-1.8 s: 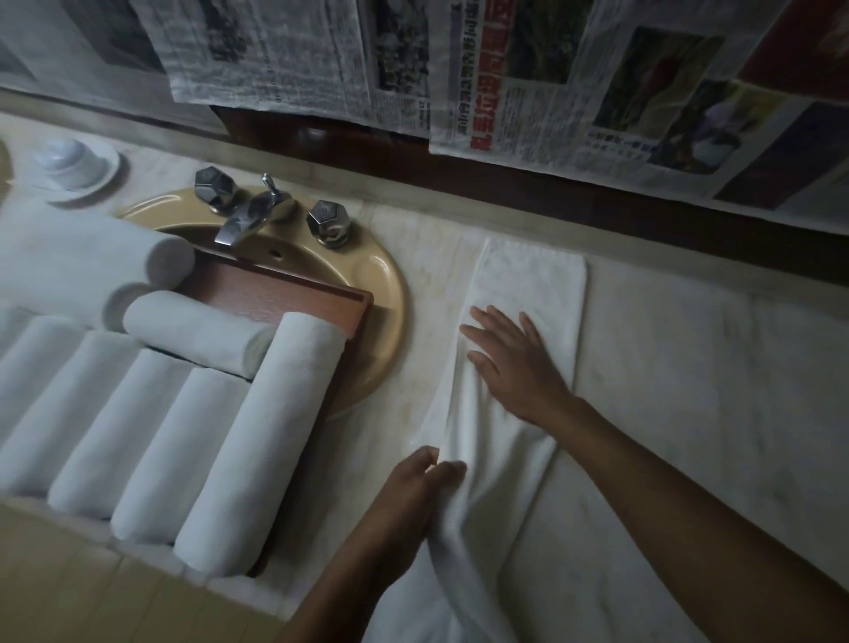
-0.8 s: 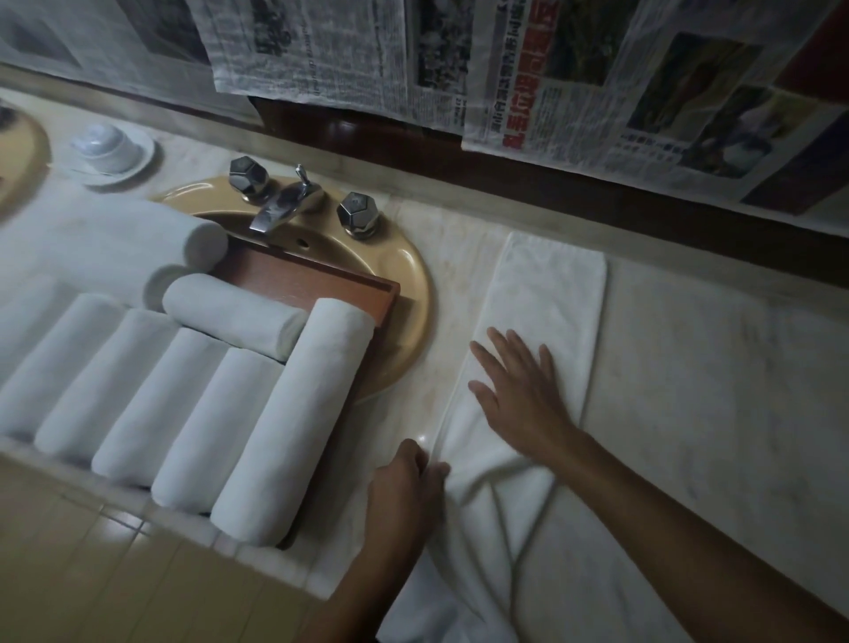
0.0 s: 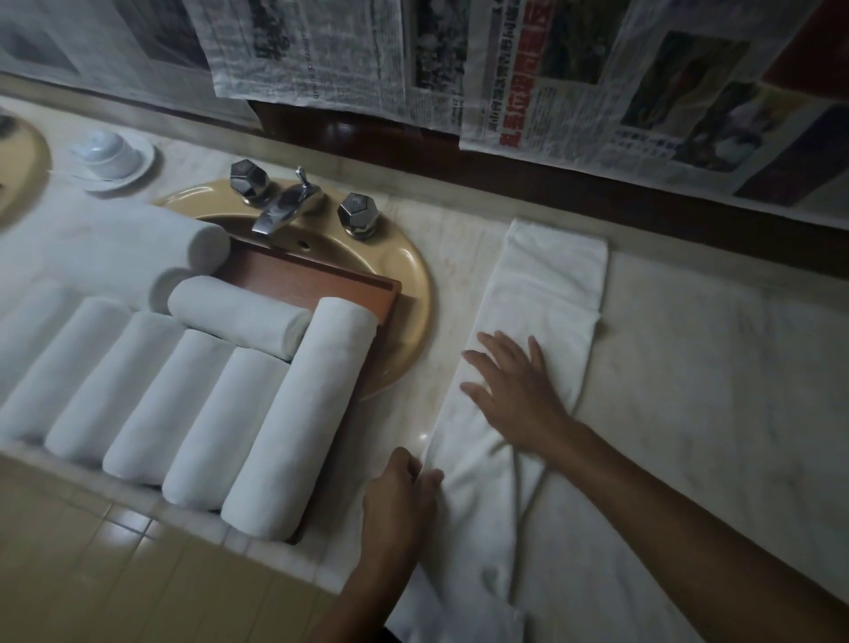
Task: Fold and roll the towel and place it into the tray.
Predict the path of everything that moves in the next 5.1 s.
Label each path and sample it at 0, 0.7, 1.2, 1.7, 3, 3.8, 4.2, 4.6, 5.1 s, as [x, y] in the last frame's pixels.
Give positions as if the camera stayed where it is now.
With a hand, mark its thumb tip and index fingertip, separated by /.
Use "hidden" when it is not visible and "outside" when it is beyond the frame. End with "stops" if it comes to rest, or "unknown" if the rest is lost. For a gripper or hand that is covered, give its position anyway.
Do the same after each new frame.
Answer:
white towel: [507, 414] [502, 418] [500, 443] [495, 447] [510, 484] [513, 471] [513, 469] [514, 453] [524, 384]
left hand: [435, 466]/[418, 478] [414, 505]/[401, 508] [428, 574]/[410, 571] [407, 588]/[376, 596] [415, 591]/[399, 579] [420, 553]/[411, 565] [438, 542]/[441, 513] [457, 531]/[457, 467] [506, 422]/[507, 383]
right hand: [468, 381]/[470, 348] [476, 348]/[478, 310] [457, 389]/[476, 338] [461, 397]/[483, 348] outside/[557, 622] outside/[571, 628] [538, 577]/[556, 541] [545, 548]/[578, 502] [532, 413]/[548, 380]

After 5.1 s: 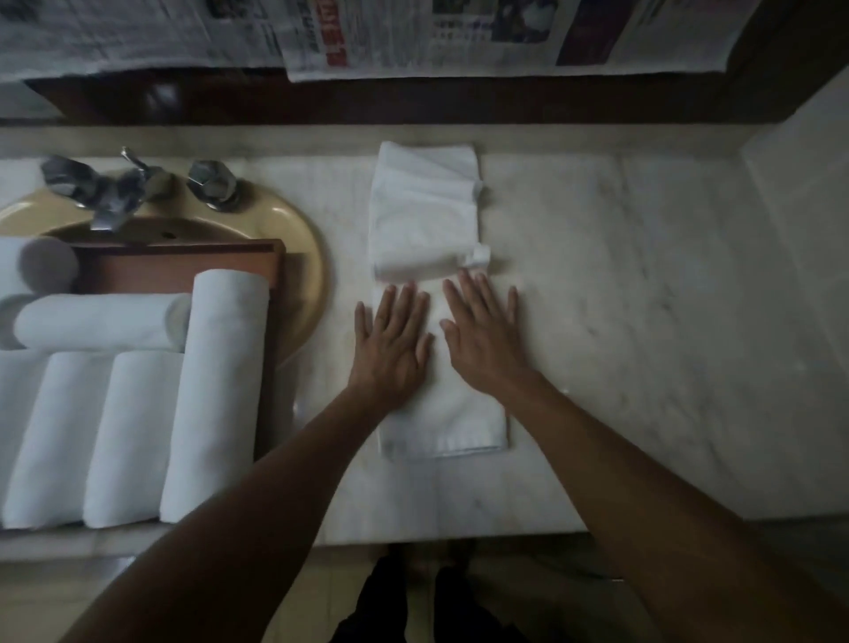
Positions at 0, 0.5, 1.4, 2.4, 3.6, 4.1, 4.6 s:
white towel: [432, 300] [435, 313] [437, 356] stops
left hand: [425, 338]/[418, 305] [387, 396]/[370, 348] [408, 543]/[428, 521] [400, 528]/[413, 520] [394, 515]/[400, 495] [388, 525]/[414, 518] [375, 533]/[407, 507]
right hand: [446, 323]/[454, 290] [498, 391]/[509, 351] [511, 536]/[485, 507] [500, 509]/[489, 505] [499, 491]/[486, 480] [507, 510]/[481, 501] [511, 518]/[480, 495]

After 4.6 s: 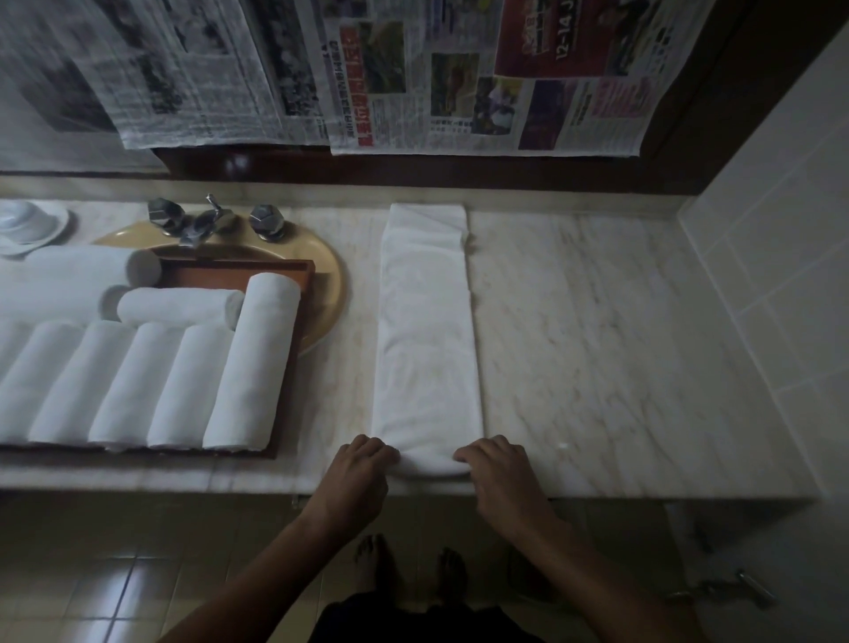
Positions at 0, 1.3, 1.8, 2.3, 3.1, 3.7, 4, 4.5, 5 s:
left hand: [365, 482]/[393, 465] [383, 491]/[404, 474] [392, 456]/[393, 452] [396, 440]/[386, 442] [403, 443]/[425, 431] [399, 489]/[400, 455] [400, 465]/[396, 455] [411, 452]/[401, 418] [403, 452]/[413, 409]
right hand: [478, 481]/[453, 459] [472, 487]/[446, 460] [474, 457]/[458, 449] [454, 483]/[449, 444] [447, 471]/[439, 448] [462, 487]/[442, 462] [473, 480]/[448, 452] [454, 492]/[445, 437] [470, 465]/[449, 411]

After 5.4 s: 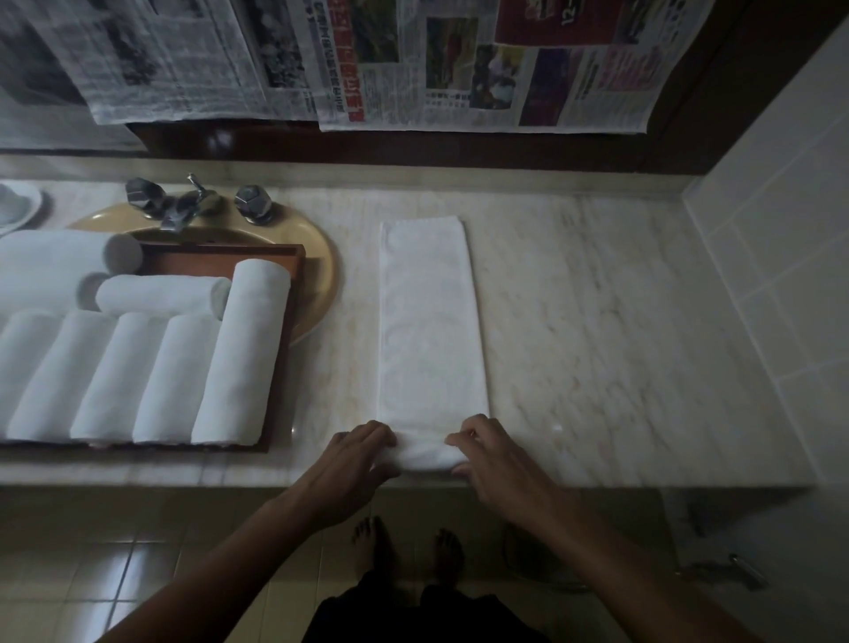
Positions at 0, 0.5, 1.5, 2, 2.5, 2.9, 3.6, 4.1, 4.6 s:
left hand: [402, 466]/[397, 452] [394, 420]/[386, 408] [421, 460]/[426, 427] [416, 454]/[421, 430] [417, 450]/[419, 426] [419, 453]/[423, 415] [391, 431]/[381, 426] [423, 466]/[421, 408] [398, 449]/[405, 401]
right hand: [460, 466]/[450, 443] [464, 458]/[442, 418] [383, 324]/[388, 290] [399, 271]/[403, 249] [443, 299]/[447, 283] [475, 473]/[455, 425] [470, 434]/[467, 418] [450, 452]/[443, 405] [469, 447]/[454, 403]

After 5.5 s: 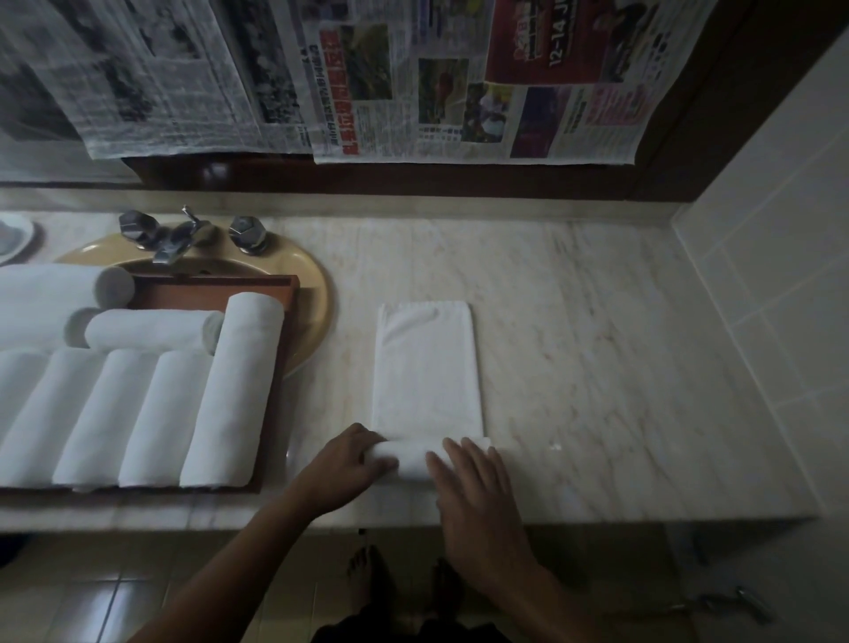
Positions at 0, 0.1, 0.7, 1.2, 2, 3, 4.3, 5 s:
white towel: [427, 396] [427, 394] [426, 391] [430, 419] [422, 404] [423, 434] [424, 446] [288, 391]
left hand: [397, 457]/[393, 447] [398, 445]/[385, 430] [409, 459]/[410, 407] [413, 473]/[408, 448] [409, 439]/[391, 405] [415, 467]/[408, 438] [399, 429]/[387, 416] [238, 367]/[248, 353]
right hand: [445, 497]/[434, 457] [449, 495]/[435, 442] [433, 461]/[437, 410] [440, 471]/[450, 447] [436, 462]/[434, 413] [449, 511]/[430, 443] [432, 473]/[478, 391] [322, 412]/[337, 365]

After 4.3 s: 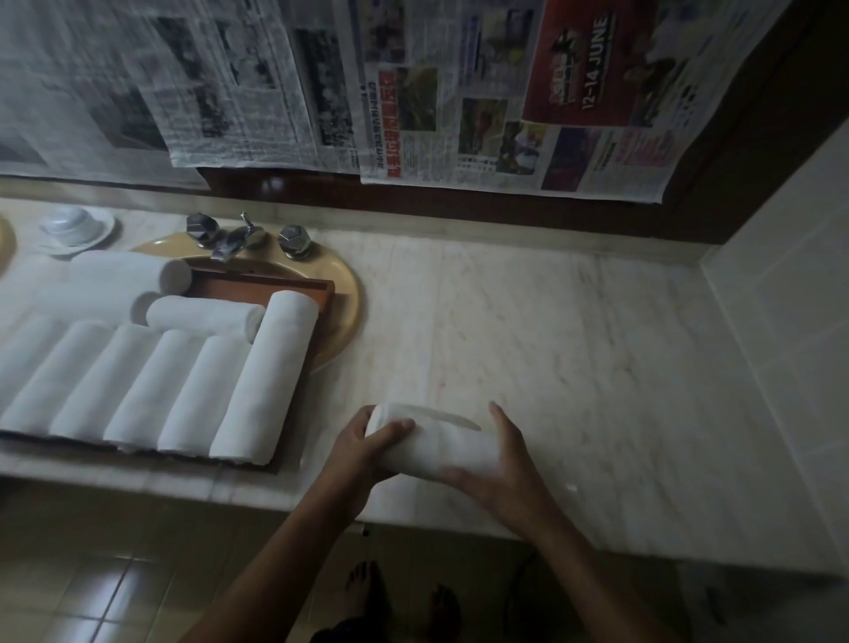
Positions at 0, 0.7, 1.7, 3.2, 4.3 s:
white towel: [434, 444] [316, 375] [186, 261] [218, 283] [197, 282]
left hand: [412, 423]/[402, 414] [277, 348]/[285, 339] [156, 274]/[147, 248] [165, 283]/[192, 267] outside
right hand: [439, 469]/[490, 401] [344, 396]/[362, 358] [206, 285]/[220, 257] [251, 292]/[257, 274] [286, 391]/[301, 375]

